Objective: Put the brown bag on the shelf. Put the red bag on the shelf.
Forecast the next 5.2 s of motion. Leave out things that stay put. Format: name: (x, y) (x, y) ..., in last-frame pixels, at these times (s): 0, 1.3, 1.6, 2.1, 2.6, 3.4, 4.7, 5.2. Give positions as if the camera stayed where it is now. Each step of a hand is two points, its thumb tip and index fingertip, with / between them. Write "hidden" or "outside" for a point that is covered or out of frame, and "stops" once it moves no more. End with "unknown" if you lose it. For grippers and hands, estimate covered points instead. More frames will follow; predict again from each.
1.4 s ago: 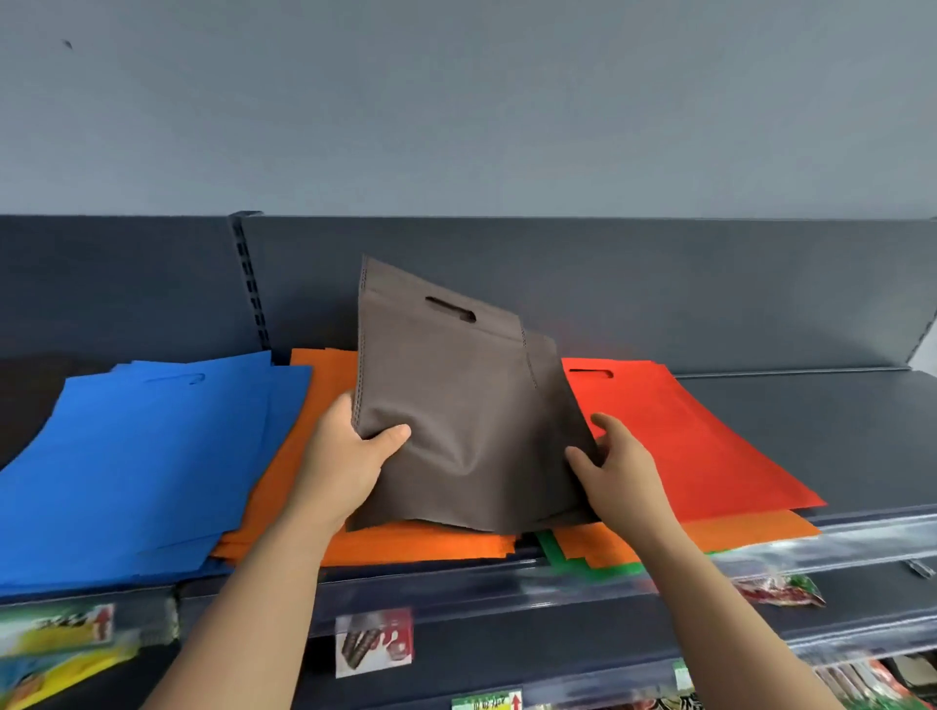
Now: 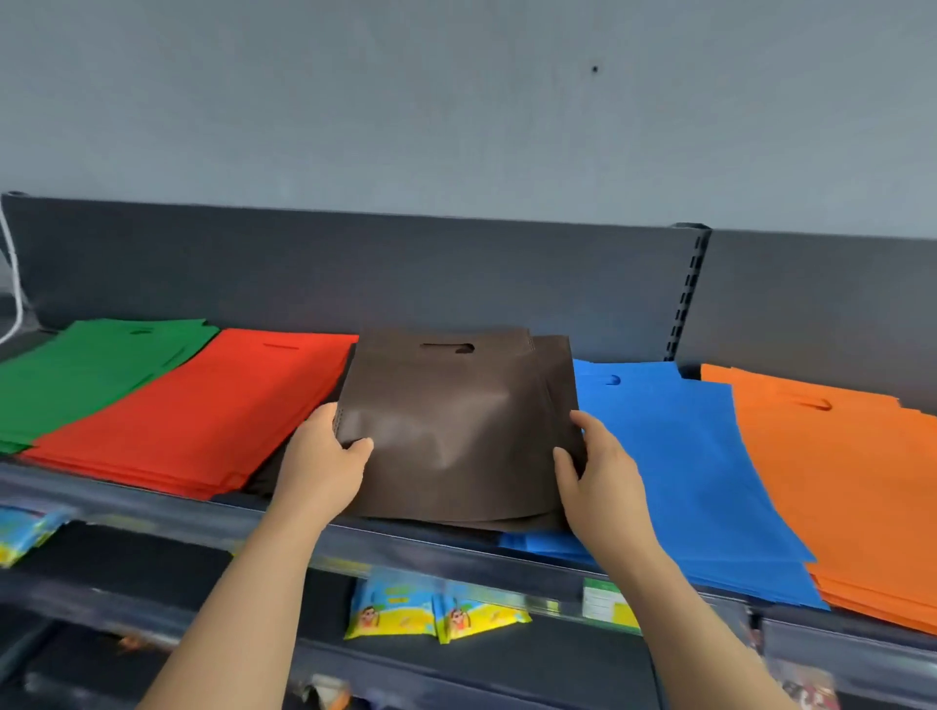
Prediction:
brown non-woven bags: (451, 429) (386, 423) stops
red non-woven bags: outside outside outside outside outside outside (745, 484) (606, 416)
left hand: (367, 437)/(369, 413) (756, 477)/(735, 444) outside outside outside outside (771, 471)/(767, 402) (570, 435)/(548, 391)
right hand: (561, 444)/(576, 404) (909, 529)/(923, 494) outside outside outside outside outside (777, 431)/(781, 390)

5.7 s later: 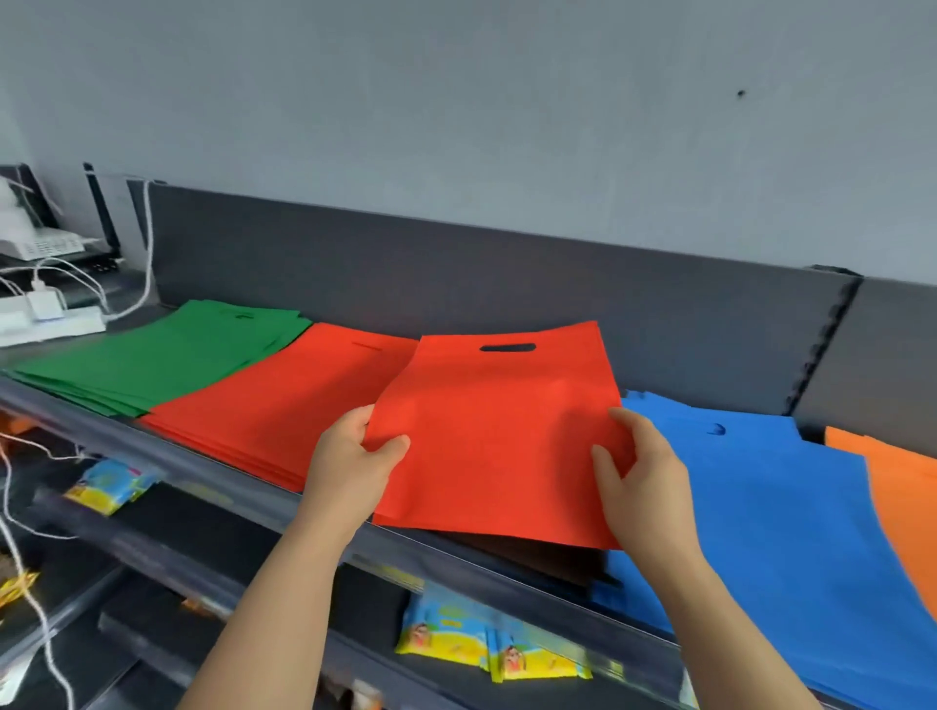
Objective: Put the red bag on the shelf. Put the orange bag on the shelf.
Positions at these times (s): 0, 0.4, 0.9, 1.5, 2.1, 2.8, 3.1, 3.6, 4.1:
red non-woven bags: (498, 436) (386, 429) (370, 423) (353, 400) (353, 400) hidden hidden hidden hidden
left hand: (402, 440)/(409, 414) (250, 400)/(259, 380) (217, 389)/(223, 368) (356, 402)/(370, 384) (721, 543)/(720, 504) outside outside outside outside
right hand: (599, 448)/(612, 409) (407, 423)/(438, 391) (350, 421)/(375, 435) (456, 431)/(480, 411) (933, 652)/outside outside outside outside outside

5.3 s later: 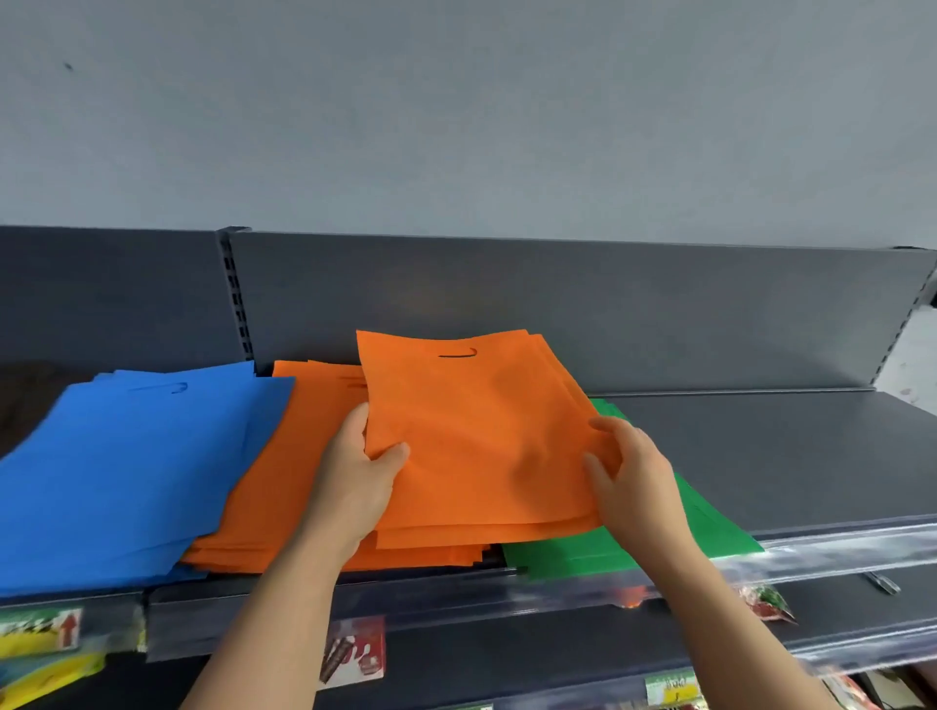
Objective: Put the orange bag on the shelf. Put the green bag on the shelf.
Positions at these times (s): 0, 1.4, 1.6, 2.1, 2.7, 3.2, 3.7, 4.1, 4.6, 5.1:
orange non-woven bags: (476, 439) (323, 468) (323, 468) (323, 468) (323, 468) (323, 468) (323, 468) (323, 468) hidden hidden
green non-woven bags: (644, 512) (589, 477) (599, 478) (603, 482) (607, 470) (449, 467) outside outside outside outside
left hand: (404, 437)/(398, 400) (508, 499)/(496, 476) (534, 502)/(505, 485) (544, 486)/(527, 477) (553, 463)/(544, 405) (381, 439)/(380, 398) outside outside outside outside
right hand: (593, 453)/(590, 417) (631, 508)/(643, 526) (644, 508)/(648, 512) (657, 505)/(663, 504) (667, 498)/(692, 484) (552, 448)/(580, 419) (244, 440)/(278, 383) outside outside outside

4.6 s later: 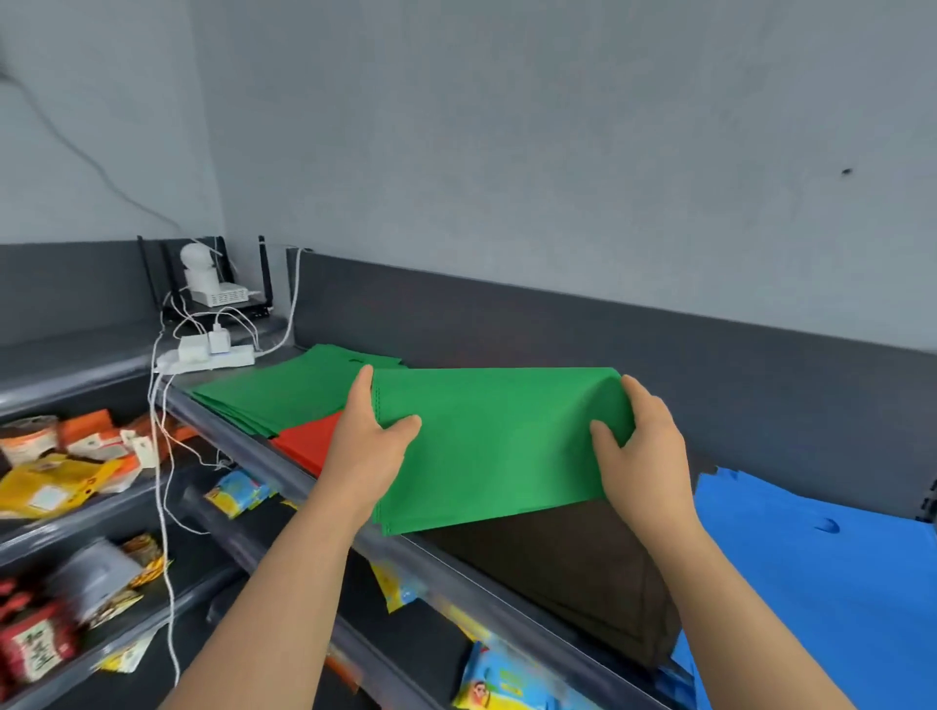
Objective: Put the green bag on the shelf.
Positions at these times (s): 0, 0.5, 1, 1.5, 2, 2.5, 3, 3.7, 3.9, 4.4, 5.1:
green non-woven bags: (495, 442) (417, 378) (352, 359) (329, 329) (285, 380) (286, 388) hidden hidden hidden hidden hidden
stack of green bags: (286, 389) (286, 389) (286, 389) (286, 389) (286, 389) (298, 403) (302, 397) (296, 346) (294, 325) (271, 329) (262, 331)
left hand: (416, 415)/(370, 359) (363, 364)/(330, 324) (313, 340)/(299, 307) (297, 314)/(285, 283) (261, 370)/(271, 346) (260, 371)/(261, 364) (262, 352)/(289, 374) (245, 326)/(257, 309) (242, 299)/(257, 281) (239, 272)/(245, 256) (212, 227)/(238, 243)
right hand: (599, 421)/(620, 374) (495, 357)/(514, 321) (410, 348)/(434, 320) (374, 319)/(394, 294) (310, 390)/(328, 380) (303, 405)/(337, 402) (309, 408)/(342, 403) (311, 343)/(334, 349) (311, 315)/(328, 311) (287, 285)/(317, 279) (299, 297)/(306, 274)

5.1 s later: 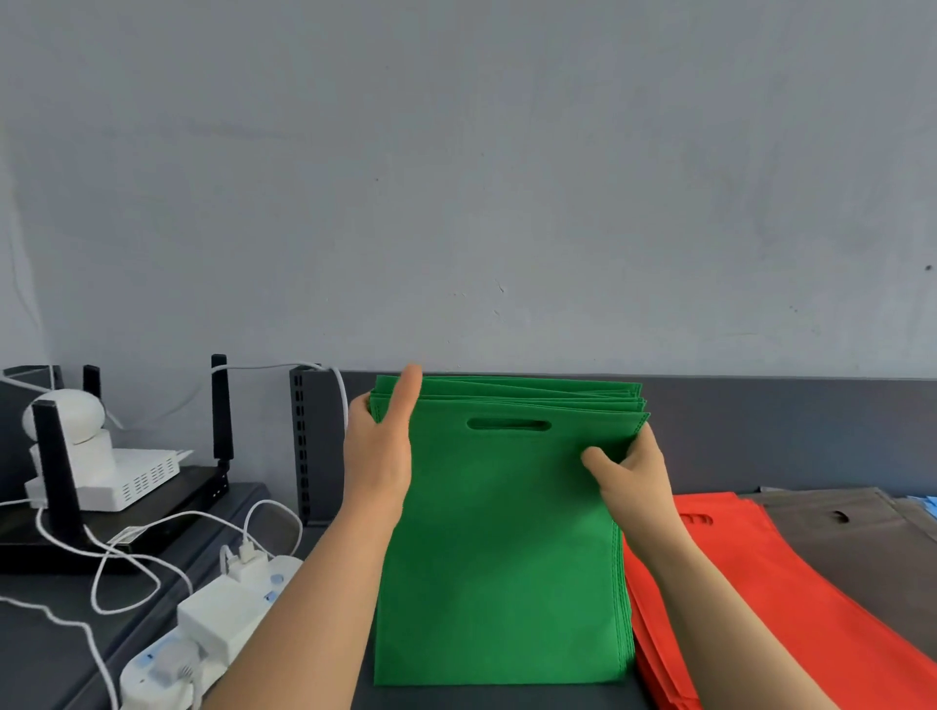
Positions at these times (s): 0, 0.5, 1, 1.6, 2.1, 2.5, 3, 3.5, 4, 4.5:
stack of green bags: (505, 530) (516, 541) (512, 546) (506, 521) (506, 530) (499, 534) (486, 518) (483, 581) (473, 605) (467, 603)
left hand: (412, 367)/(374, 382) (424, 366)/(398, 371) (401, 379)/(395, 378) (421, 450)/(406, 418) (422, 446)/(410, 425) (421, 442)/(411, 418) (398, 418)/(389, 398) (383, 561)/(389, 557) (379, 584)/(378, 591) (364, 622)/(351, 584)
right hand: (584, 453)/(591, 416) (630, 369)/(626, 403) (620, 394)/(603, 394) (575, 443)/(590, 416) (582, 425)/(614, 381) (586, 414)/(589, 361) (575, 500)/(562, 482) (559, 541)/(551, 537) (545, 566)/(547, 565) (561, 616)/(566, 578)

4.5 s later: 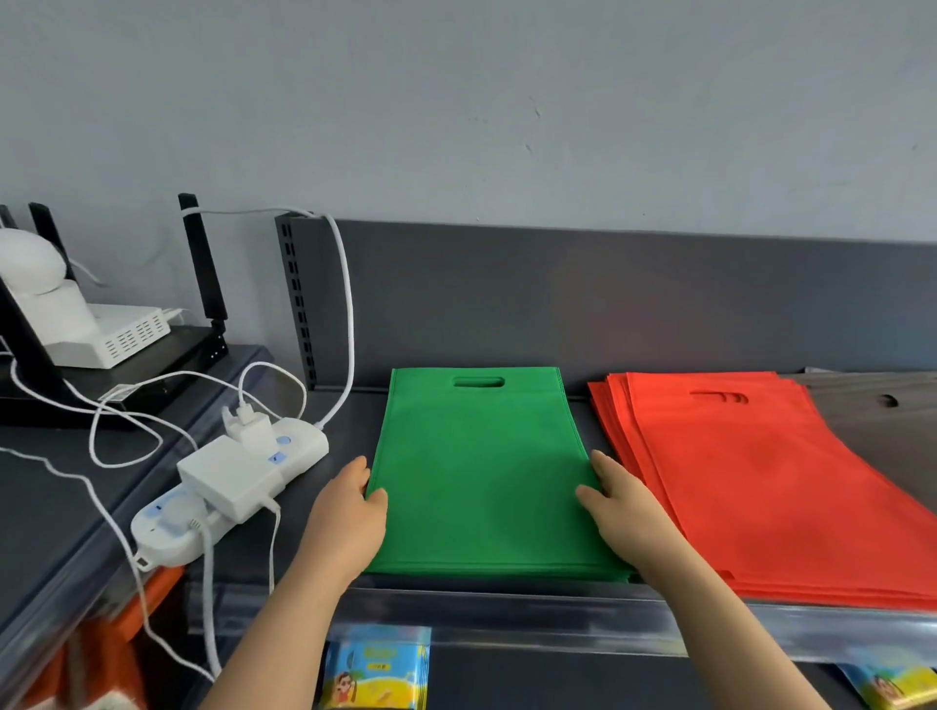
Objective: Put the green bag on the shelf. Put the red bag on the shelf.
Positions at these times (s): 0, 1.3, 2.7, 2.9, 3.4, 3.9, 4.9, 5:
stack of red bags: (747, 483) (747, 483) (855, 442) (886, 404) (900, 423) (924, 413) outside (926, 339)
left hand: (376, 485)/(361, 449) (522, 475)/(497, 427) (748, 380)/(716, 348) (762, 355)/(728, 312) (719, 319)/(699, 300) (725, 305)/(716, 295) (867, 212)/(718, 198) (776, 300)/(718, 253)
right hand: (582, 487)/(588, 451) (681, 494)/(699, 452) (842, 430)/(842, 427) (856, 382)/(834, 380) (906, 328)/(911, 317) (935, 327)/outside outside outside

